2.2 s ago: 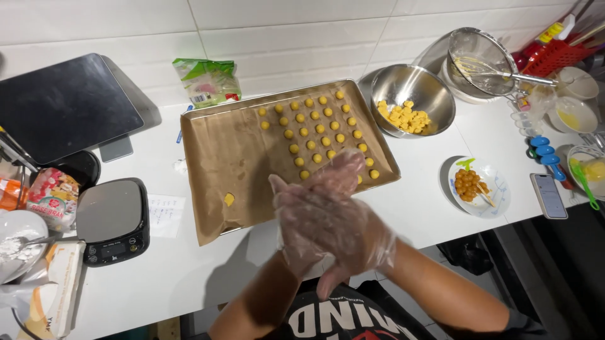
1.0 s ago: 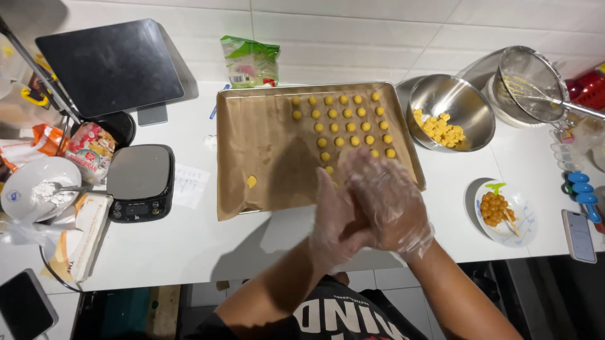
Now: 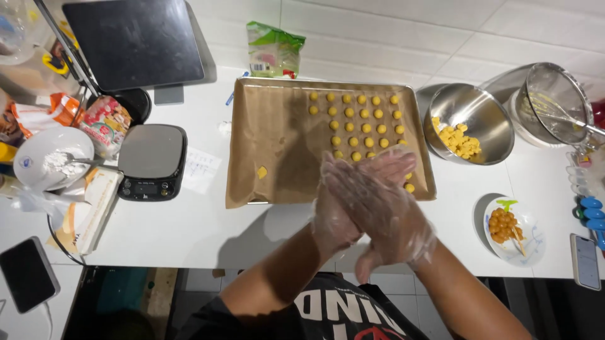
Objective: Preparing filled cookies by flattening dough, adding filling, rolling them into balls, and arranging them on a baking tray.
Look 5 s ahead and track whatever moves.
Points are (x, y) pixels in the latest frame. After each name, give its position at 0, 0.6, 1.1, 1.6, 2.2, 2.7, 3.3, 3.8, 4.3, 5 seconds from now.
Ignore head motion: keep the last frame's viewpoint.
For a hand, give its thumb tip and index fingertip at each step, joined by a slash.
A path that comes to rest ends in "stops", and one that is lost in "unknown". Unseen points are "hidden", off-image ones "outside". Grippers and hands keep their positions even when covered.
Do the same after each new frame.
yellow dough ball: hidden hidden hidden hidden (370, 209) (361, 213) (365, 219) (376, 221) (372, 231) (369, 238)
left hand: (323, 157)/(389, 154) (339, 162)/(397, 144) (321, 146)/(402, 138) (313, 151)/(393, 141) (335, 154)/(386, 156) (351, 168)/(390, 163) (349, 164)/(404, 154) (350, 167)/(402, 162) (354, 175)/(408, 166) (353, 180)/(397, 175)
right hand: (348, 282)/(329, 172) (371, 259)/(346, 162) (363, 254)/(343, 162) (364, 275)/(345, 178) (410, 273)/(352, 179) (380, 238)/(383, 193) (367, 234)/(361, 208) (372, 233)/(367, 213) (372, 246)/(360, 221) (376, 263)/(363, 220)

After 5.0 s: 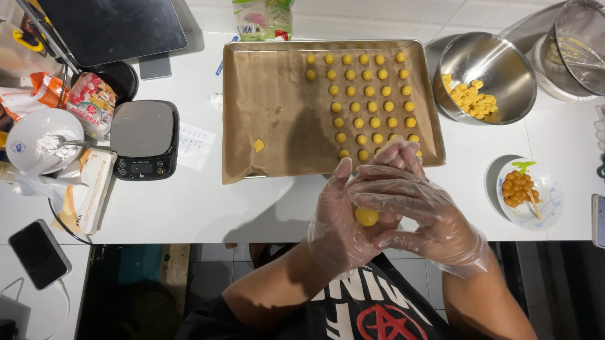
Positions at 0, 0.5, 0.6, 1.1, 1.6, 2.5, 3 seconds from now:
yellow dough ball: (366, 215) (369, 214) (367, 211) (346, 195) (312, 178) (320, 90) (316, 95)
left hand: (349, 152)/(398, 145) (369, 160)/(395, 143) (360, 157)/(394, 140) (317, 148)/(367, 131) (293, 146)/(324, 135) (233, 120)/(263, 116) (231, 118)/(262, 118)
right hand: (373, 241)/(358, 197) (381, 239)/(379, 195) (383, 233)/(387, 189) (367, 213)/(382, 178) (314, 180)/(300, 170) (319, 95)/(317, 82) (313, 100)/(314, 86)

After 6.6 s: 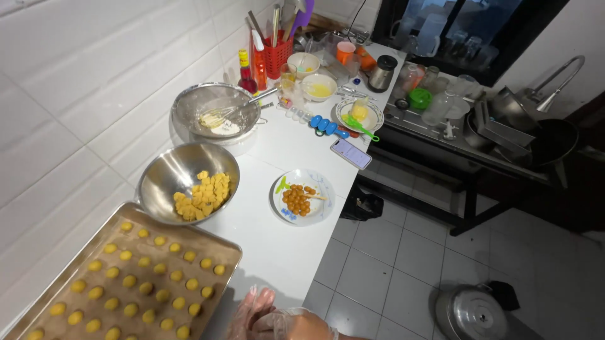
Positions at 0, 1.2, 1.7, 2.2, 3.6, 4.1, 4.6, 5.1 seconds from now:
larger yellow dough piece: hidden outside (255, 337) (259, 328) outside outside outside outside
small yellow dough piece: hidden hidden (248, 316) (249, 299) hidden outside outside outside
left hand: (251, 310)/(256, 293) outside/(197, 325) (219, 329)/(226, 286) (215, 325)/(227, 276) outside outside outside outside
right hand: (263, 334)/(253, 332) outside (251, 308)/(226, 278) (264, 323)/(244, 321) outside outside outside outside

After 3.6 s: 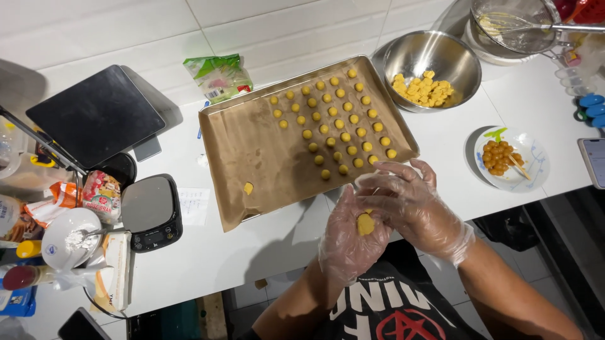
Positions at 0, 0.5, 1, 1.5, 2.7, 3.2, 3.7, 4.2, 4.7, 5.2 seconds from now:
larger yellow dough piece: (365, 224) (350, 226) (357, 228) (385, 213) (457, 182) (408, 208) (386, 214) (375, 215) (369, 219) (370, 219)
small yellow dough piece: hidden (360, 195) (367, 195) (397, 184) (467, 156) (411, 180) (383, 184) (372, 186) (366, 190) (368, 192)
small wooden spoon: (519, 168) (519, 168) (519, 168) (519, 168) (519, 168) (524, 166) (517, 175) (508, 174) (514, 173) (511, 169)
left hand: (348, 185)/(387, 174) (330, 188)/(365, 170) (333, 191)/(371, 169) (362, 178)/(401, 160) (428, 156)/(470, 134) (381, 181)/(412, 161) (369, 191)/(372, 165) (355, 191)/(363, 165) (347, 196)/(357, 172) (347, 198)/(361, 173)
right hand: (373, 214)/(357, 203) (350, 213)/(348, 186) (352, 218)/(342, 207) (383, 197)/(370, 200) (443, 181)/(434, 174) (556, 177)/(553, 174) (528, 188)/(526, 181) (515, 190)/(518, 179) (525, 182)/(521, 179) (517, 181)/(513, 173)

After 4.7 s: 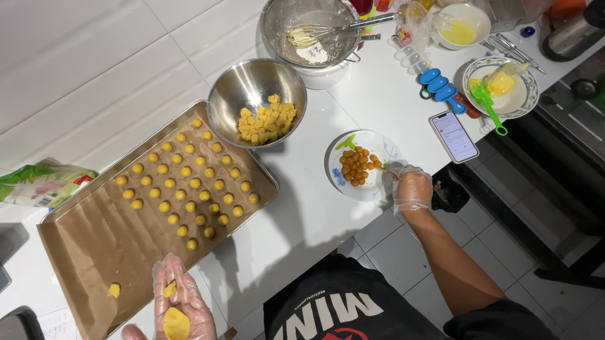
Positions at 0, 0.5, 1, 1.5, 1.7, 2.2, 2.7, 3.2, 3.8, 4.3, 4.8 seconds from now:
larger yellow dough piece: (176, 324) (182, 321) (187, 320) (191, 313) (190, 314) (244, 273) (245, 284) (242, 284) (241, 297) (241, 300) (244, 304)
small yellow dough piece: (170, 289) (176, 287) (181, 286) (188, 278) (186, 281) (245, 238) (244, 249) (241, 248) (243, 259) (240, 261) (245, 264)
small wooden spoon: (383, 169) (378, 166) (378, 165) (377, 165) (378, 163) (310, 226) (277, 255) (296, 250) (355, 169) stops
orange filling ball: hidden hidden (374, 161) (372, 161) (373, 160) (285, 238) (245, 282) (243, 278) (241, 294) (247, 295) (246, 306)
left hand: (126, 320)/(160, 269) (133, 317)/(167, 267) (142, 319)/(174, 267) (146, 309)/(181, 262) (146, 312)/(180, 264) (198, 254)/(238, 218) (200, 262)/(240, 223) (198, 262)/(235, 223) (191, 272)/(241, 229) (195, 285)/(241, 231) (200, 287)/(238, 245)
right hand: (395, 175)/(392, 172) (388, 176)/(384, 168) (395, 179)/(385, 177) (391, 180)/(378, 177) (392, 176)/(382, 175) (311, 241)/(304, 234) (288, 269)/(259, 275) (303, 269)/(254, 277) (343, 182)/(339, 169) (259, 288)/(247, 282) (260, 259)/(231, 260)

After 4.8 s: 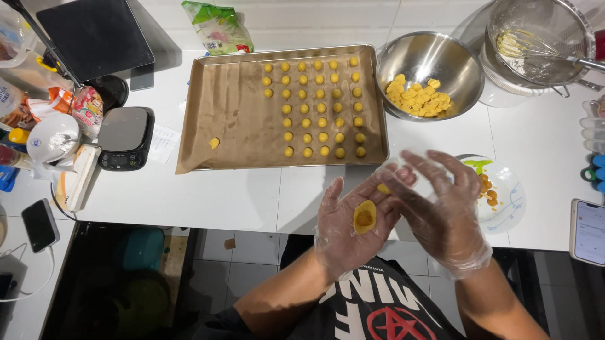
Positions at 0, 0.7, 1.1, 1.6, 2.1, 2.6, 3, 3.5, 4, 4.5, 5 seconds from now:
larger yellow dough piece: (365, 216) (323, 206) (262, 187) (220, 185) (201, 185) (190, 185) (215, 196) (241, 203) (248, 185) (246, 181) (253, 181)
small yellow dough piece: (384, 188) (365, 191) (291, 177) (209, 169) (202, 185) (192, 185) (218, 196) hidden hidden hidden hidden
orange filling ball: (365, 218) (323, 208) (262, 189) (219, 185) hidden hidden hidden hidden hidden hidden hidden
left hand: (341, 178)/(392, 168) (301, 169)/(342, 160) (236, 149)/(291, 141) (211, 143)/(251, 142) (191, 141)/(233, 140) (187, 143)/(239, 137) (201, 154)/(246, 142) (216, 166)/(253, 167) (242, 196)/(243, 181) (243, 186)/(241, 176) (257, 184)/(259, 169)
right hand: (389, 194)/(386, 175) (367, 196)/(363, 183) (293, 185)/(292, 171) (218, 181)/(208, 174) (196, 188)/(189, 167) (190, 203)/(184, 180) (217, 204)/(222, 177) (227, 211)/(235, 192) (248, 191)/(256, 176) (238, 188)/(247, 170) (246, 185)/(254, 169)

